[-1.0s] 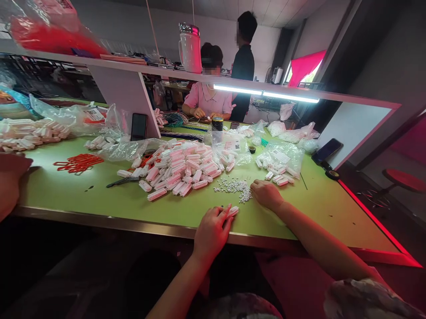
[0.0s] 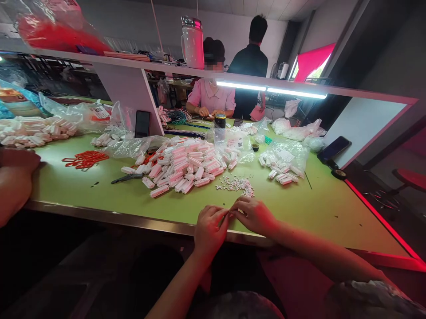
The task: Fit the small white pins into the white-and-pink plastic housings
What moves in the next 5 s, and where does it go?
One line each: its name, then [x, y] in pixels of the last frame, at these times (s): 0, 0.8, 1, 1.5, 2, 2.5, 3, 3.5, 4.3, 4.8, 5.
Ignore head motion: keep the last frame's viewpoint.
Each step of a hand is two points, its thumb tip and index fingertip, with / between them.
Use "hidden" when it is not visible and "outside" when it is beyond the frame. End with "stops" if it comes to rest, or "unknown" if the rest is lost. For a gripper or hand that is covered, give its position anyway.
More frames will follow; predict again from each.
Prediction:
white-and-pink plastic housing: [227, 215] [227, 214] [228, 214] [229, 214] [231, 212] [230, 212] [230, 212] [234, 211] [233, 211] stops
left hand: [229, 213]/[231, 211] [229, 213]/[230, 208] [227, 212]/[230, 209] [228, 213]/[230, 210] [230, 214]/[227, 202] [231, 214]/[230, 211] [231, 214]/[229, 211] [230, 214]/[232, 207] [232, 214]/[232, 209] stops
right hand: [233, 211]/[231, 214] [234, 207]/[233, 211] [232, 208]/[233, 212] [233, 207]/[233, 211] [238, 202]/[238, 206] [236, 207]/[235, 210] [235, 212]/[236, 213] [250, 188]/[248, 190] [237, 207]/[235, 211] [235, 209]/[236, 211] [234, 212]/[235, 214]

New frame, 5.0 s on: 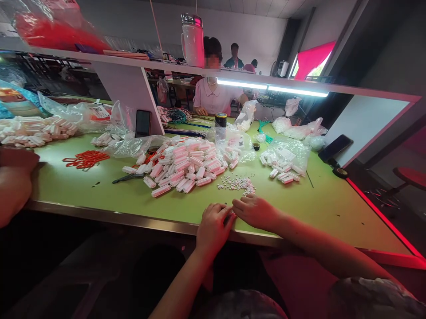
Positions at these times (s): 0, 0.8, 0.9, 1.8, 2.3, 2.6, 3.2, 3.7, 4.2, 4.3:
white-and-pink plastic housing: [232, 211] [236, 211] [236, 210] [232, 202] [233, 204] [234, 206] stops
left hand: [232, 214]/[234, 211] [234, 214]/[239, 205] [233, 215]/[239, 206] [227, 207]/[235, 199] [231, 208]/[233, 200] [231, 208]/[233, 202] [232, 211]/[234, 205] stops
right hand: [236, 211]/[237, 213] [258, 184]/[256, 188] [259, 185]/[257, 188] [260, 189]/[257, 191] [255, 191]/[252, 191] [250, 192]/[252, 194] [246, 194]/[246, 197] stops

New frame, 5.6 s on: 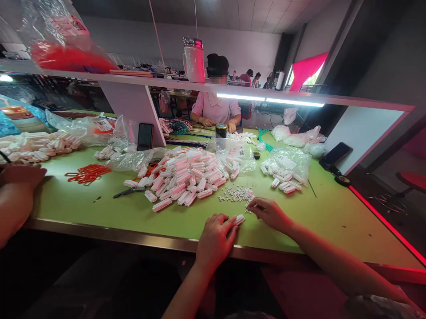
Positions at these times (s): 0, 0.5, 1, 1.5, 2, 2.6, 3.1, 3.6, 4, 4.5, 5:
right hand: [249, 207]/[249, 211] [248, 208]/[248, 212] [248, 207]/[247, 212] [244, 213]/[242, 216] [244, 218]/[239, 219] [244, 218]/[237, 219] [254, 201]/[250, 204] [246, 216]/[245, 220] [246, 215]/[244, 220] [242, 217]/[241, 218] [251, 204]/[246, 205]

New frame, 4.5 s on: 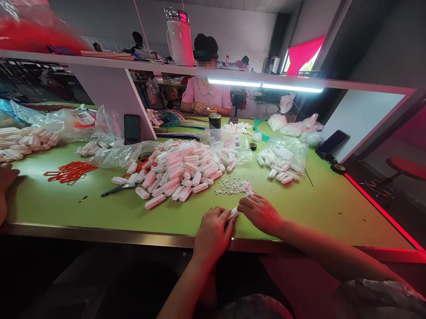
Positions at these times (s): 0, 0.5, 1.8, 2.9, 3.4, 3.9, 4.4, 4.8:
left hand: [232, 217]/[234, 213] [231, 219]/[238, 208] [221, 214]/[240, 212] [232, 217]/[234, 213] [231, 222]/[234, 215] stops
right hand: [239, 210]/[239, 211] [248, 196]/[244, 198] [257, 197]/[256, 201] [247, 207]/[246, 212] [241, 227]/[239, 232] [243, 238]/[242, 241] unknown

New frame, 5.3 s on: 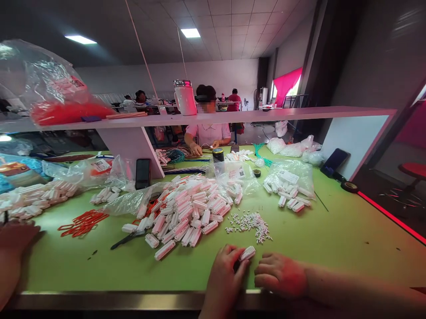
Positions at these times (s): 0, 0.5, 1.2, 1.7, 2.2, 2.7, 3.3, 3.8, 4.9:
right hand: [259, 284]/[259, 287] [256, 276]/[253, 278] [261, 276]/[250, 275] [258, 243]/[254, 246] [254, 246]/[251, 249] [253, 245]/[253, 249] [252, 249]/[252, 252] [252, 247]/[252, 251] [256, 253]/[251, 253]

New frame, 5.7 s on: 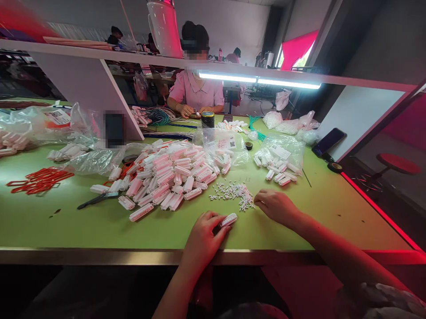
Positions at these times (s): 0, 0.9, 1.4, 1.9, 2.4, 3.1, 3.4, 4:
right hand: [256, 202]/[256, 207] [240, 212]/[240, 214] [237, 216]/[235, 220] [236, 220]/[234, 223] [236, 219]/[233, 221] [242, 212]/[238, 214] [256, 194]/[254, 196] [242, 214]/[239, 218]

